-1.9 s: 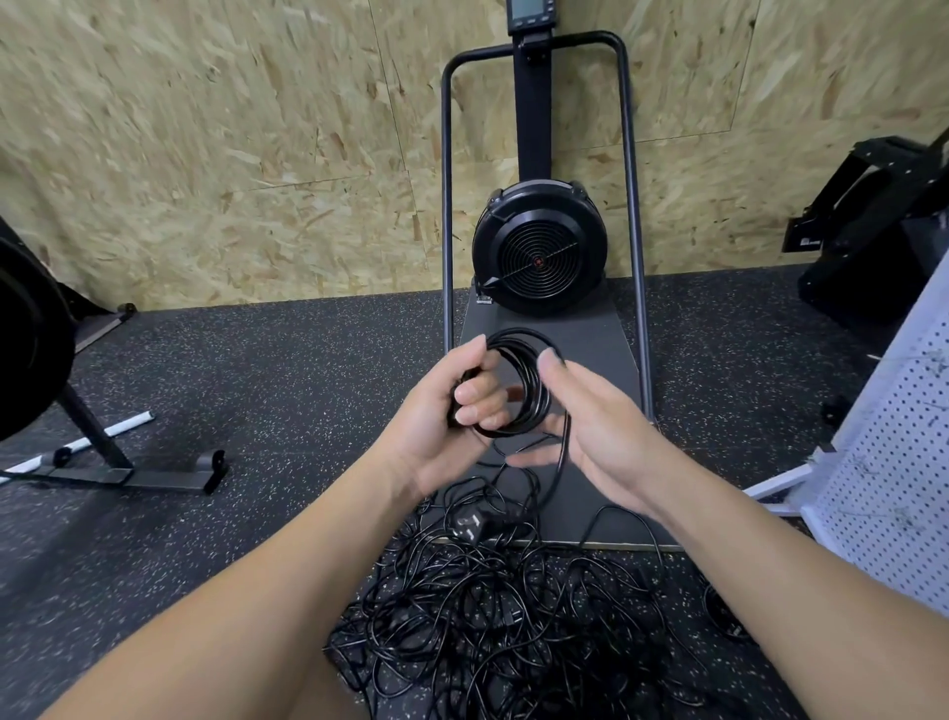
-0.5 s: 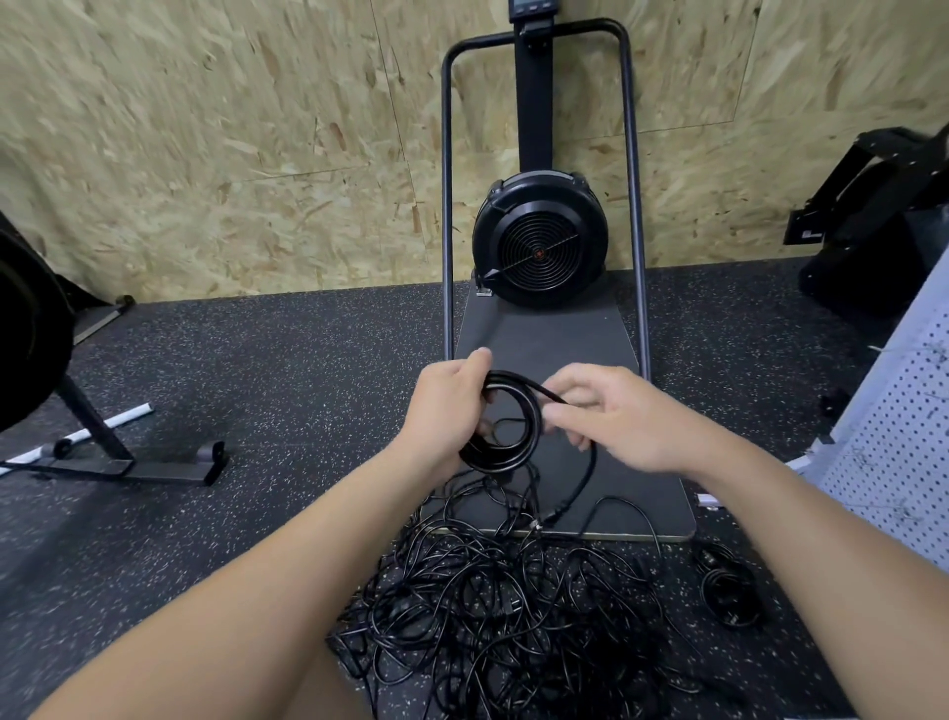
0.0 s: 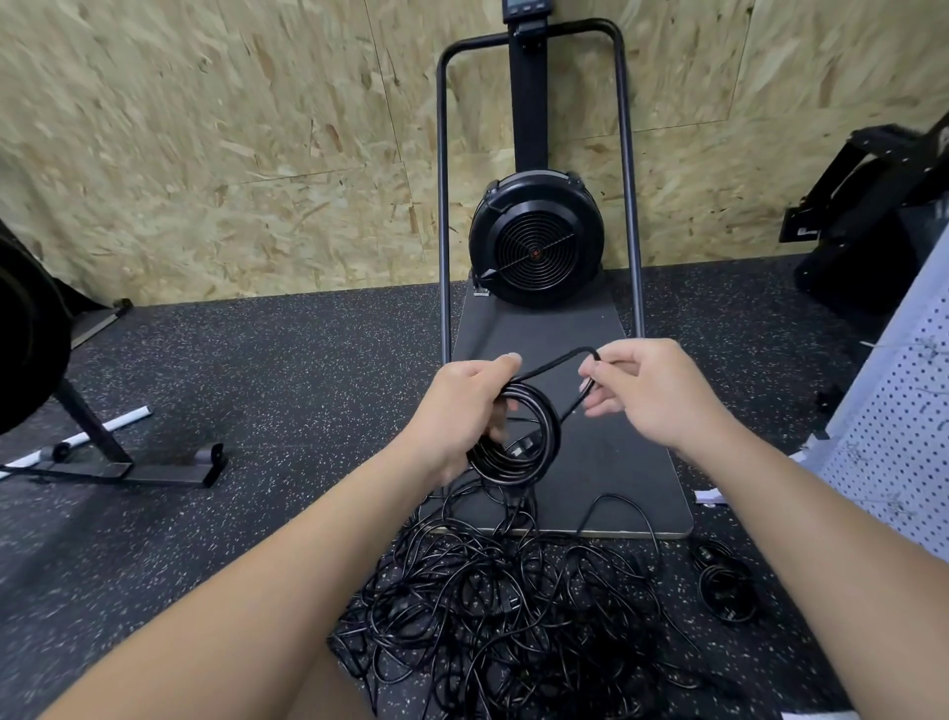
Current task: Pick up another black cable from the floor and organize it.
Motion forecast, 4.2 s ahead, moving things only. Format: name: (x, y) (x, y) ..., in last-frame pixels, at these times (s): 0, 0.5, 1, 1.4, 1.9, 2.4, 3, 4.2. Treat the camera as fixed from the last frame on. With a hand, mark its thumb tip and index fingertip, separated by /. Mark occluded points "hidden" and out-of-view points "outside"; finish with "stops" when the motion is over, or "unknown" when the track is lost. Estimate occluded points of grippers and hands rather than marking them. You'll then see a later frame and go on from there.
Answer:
black power cable: (515, 430) (515, 435) (496, 412) (481, 383) (501, 392) (521, 456) (525, 463) (504, 424)
left hand: (518, 358)/(503, 387) (523, 363)/(508, 395) (481, 331)/(458, 394) (433, 315)/(451, 352) (445, 367)/(490, 390) (531, 371)/(533, 430) (549, 370)/(529, 405) (485, 361)/(481, 391)
right hand: (592, 366)/(586, 381) (554, 411)/(533, 412) (519, 473)/(509, 405) (490, 422)/(490, 431) (537, 401)/(543, 418) (544, 427)/(539, 385) (522, 419)/(497, 390) (589, 388)/(576, 391)

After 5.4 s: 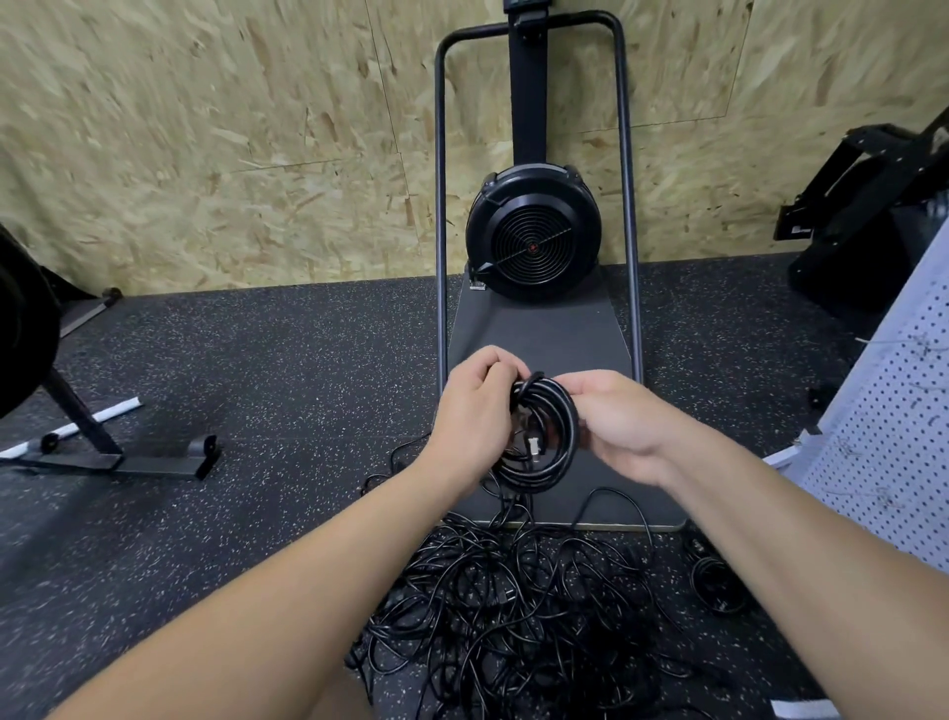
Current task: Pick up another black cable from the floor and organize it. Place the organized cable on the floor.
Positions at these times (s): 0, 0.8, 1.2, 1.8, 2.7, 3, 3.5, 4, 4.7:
black power cable: (535, 432) (518, 419) (529, 399) (586, 401) (743, 571) (737, 594) (731, 594) (742, 607) (742, 607)
left hand: (507, 374)/(527, 386) (488, 339)/(493, 367) (494, 335)/(514, 361) (567, 401)/(566, 399) (739, 567)/(709, 560) (726, 596)/(707, 580) (678, 594)/(695, 587) (593, 552)/(611, 550) (560, 530)/(568, 529)
right hand: (538, 414)/(523, 412) (542, 440)/(512, 417) (552, 400)/(528, 408) (599, 386)/(584, 383) (759, 561)/(756, 541) (757, 588)/(762, 574) (753, 593)/(750, 571) (637, 587)/(631, 565) (588, 525)/(585, 525)

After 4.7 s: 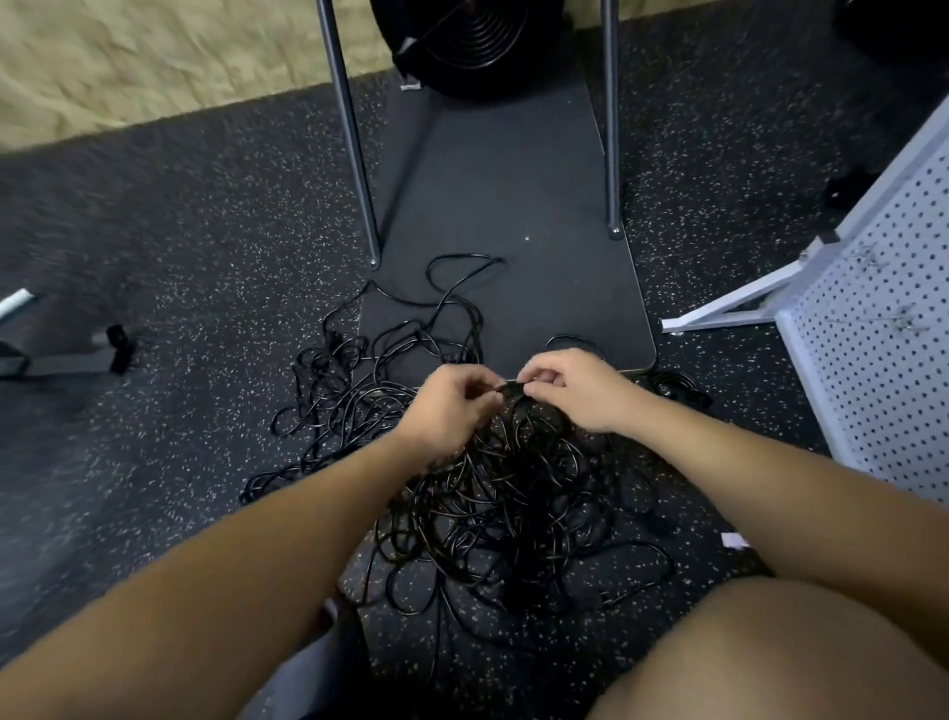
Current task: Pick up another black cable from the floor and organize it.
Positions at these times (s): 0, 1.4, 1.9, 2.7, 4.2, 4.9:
black power cable: (510, 392) (401, 229) (414, 176) (413, 231) (414, 200) (442, 252)
left hand: (495, 400)/(503, 398) (397, 231)/(426, 273) (381, 251)/(409, 238) (411, 207)/(435, 234) (373, 147)/(396, 159) (325, 304)/(348, 292)
right hand: (527, 391)/(524, 391) (424, 278)/(439, 286) (461, 249)/(447, 267) (487, 392)/(462, 348) (470, 360)/(469, 354) (480, 166)/(489, 130)

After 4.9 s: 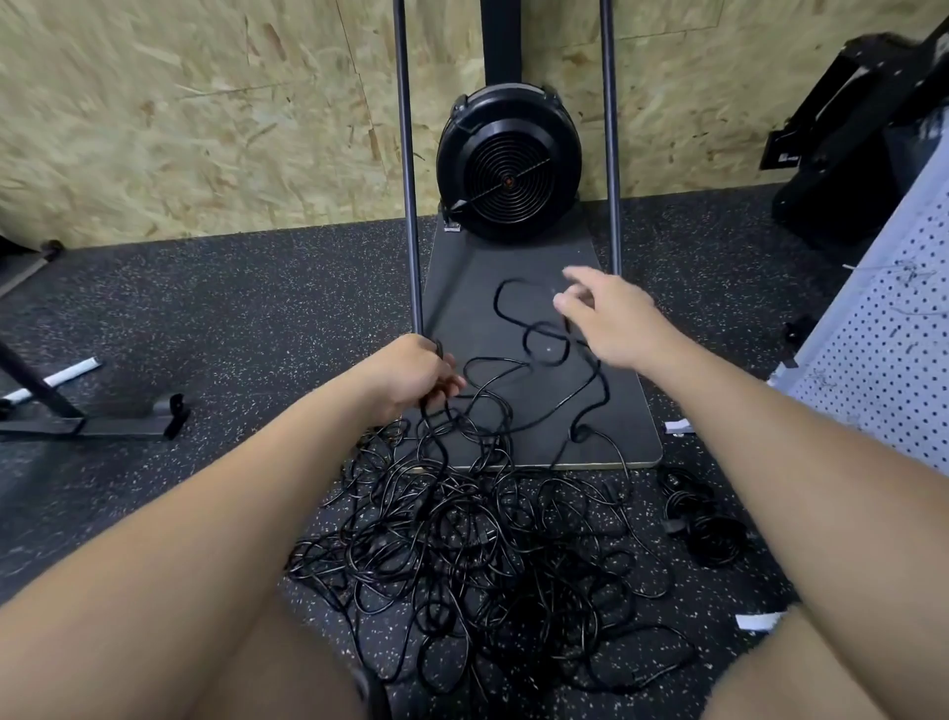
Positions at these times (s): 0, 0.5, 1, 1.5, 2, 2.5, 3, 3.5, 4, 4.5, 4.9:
black power cable: (526, 349) (509, 362) (510, 318) (509, 309) (535, 287) (507, 285) (509, 358) (576, 322) (521, 295) (452, 319) (509, 355)
left hand: (438, 378)/(452, 372) (501, 378)/(501, 390) (471, 373)/(466, 380) (481, 327)/(484, 356) (483, 334)/(477, 358) (460, 253)/(466, 273) (523, 292)/(548, 301) (559, 314)/(561, 357) (498, 249)/(509, 273) (440, 257)/(461, 269) (520, 304)/(508, 343)
right hand: (561, 298)/(562, 277) (516, 373)/(503, 350) (557, 314)/(554, 317) (542, 313)/(530, 325) (586, 289)/(569, 295) (555, 350)/(537, 358) (519, 387)/(524, 423) (567, 328)/(577, 320) (553, 328)/(554, 318) (507, 363)/(512, 379) (525, 381)/(524, 344)

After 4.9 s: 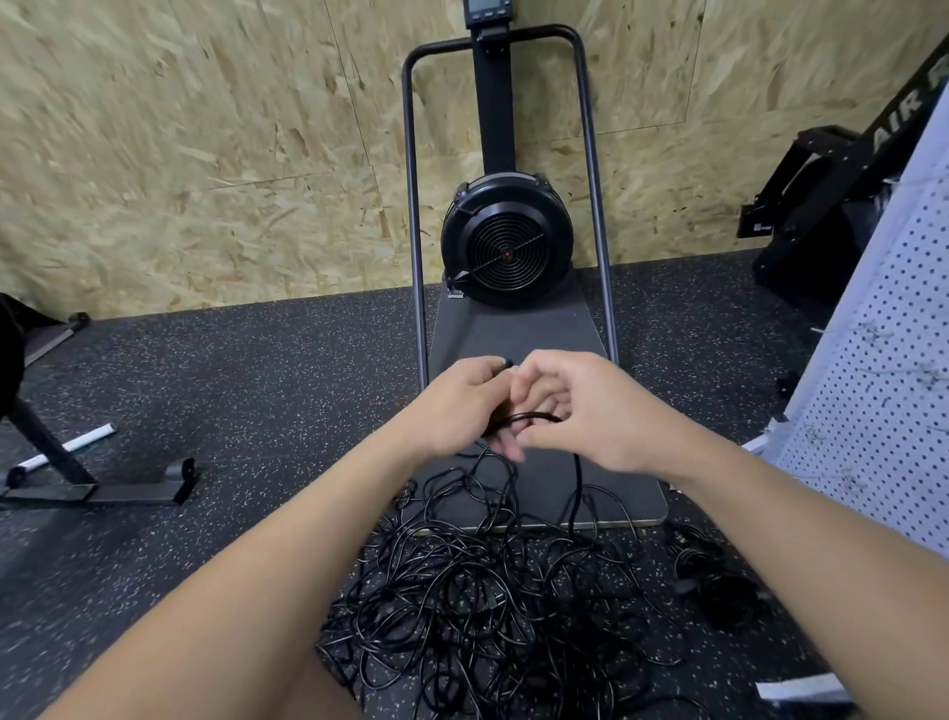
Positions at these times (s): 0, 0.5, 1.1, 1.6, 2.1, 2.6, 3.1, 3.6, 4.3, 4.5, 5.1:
black power cable: (512, 417) (517, 389) (488, 370) (450, 358) (496, 405) (531, 435) (475, 411) (468, 413) (522, 394) (498, 372) (464, 389)
left hand: (520, 372)/(511, 406) (542, 400)/(519, 420) (483, 331)/(487, 351) (438, 318)/(450, 331) (518, 374)/(514, 420) (544, 385)/(544, 418) (458, 371)/(462, 382) (469, 377)/(480, 386) (527, 372)/(519, 400) (502, 349)/(495, 378) (470, 353)/(479, 374)
right hand: (527, 440)/(524, 407) (545, 401)/(543, 383) (530, 457)/(534, 435) (540, 406)/(544, 423) (494, 413)/(523, 401) (537, 391)/(532, 379) (564, 457)/(571, 463) (518, 447)/(527, 464) (572, 395)/(572, 400) (567, 441)/(571, 432) (497, 434)/(505, 454)

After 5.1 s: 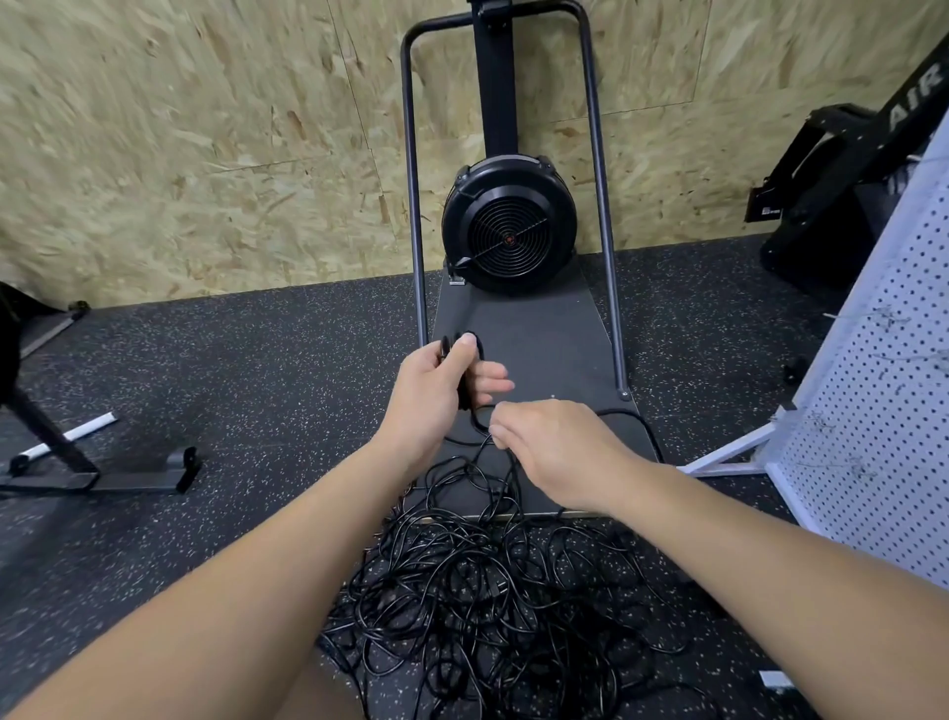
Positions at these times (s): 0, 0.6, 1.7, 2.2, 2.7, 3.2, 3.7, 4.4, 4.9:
black power cable: (466, 377) (521, 406) (496, 380) (489, 372) (485, 383) (512, 420) (519, 402) (475, 388) (527, 444)
left hand: (471, 340)/(481, 361) (542, 381)/(534, 403) (517, 356)/(525, 366) (508, 365)/(512, 368) (501, 368)/(496, 385) (530, 395)/(539, 418) (522, 370)/(513, 392) (491, 355)/(499, 374) (553, 429)/(532, 446)
right hand: (499, 423)/(508, 443) (531, 404)/(545, 378) (530, 423)/(527, 452) (536, 433)/(527, 446) (529, 406)/(560, 410) (537, 410)/(552, 411) (582, 401)/(588, 383) (510, 430)/(531, 442) (542, 436)/(546, 397)

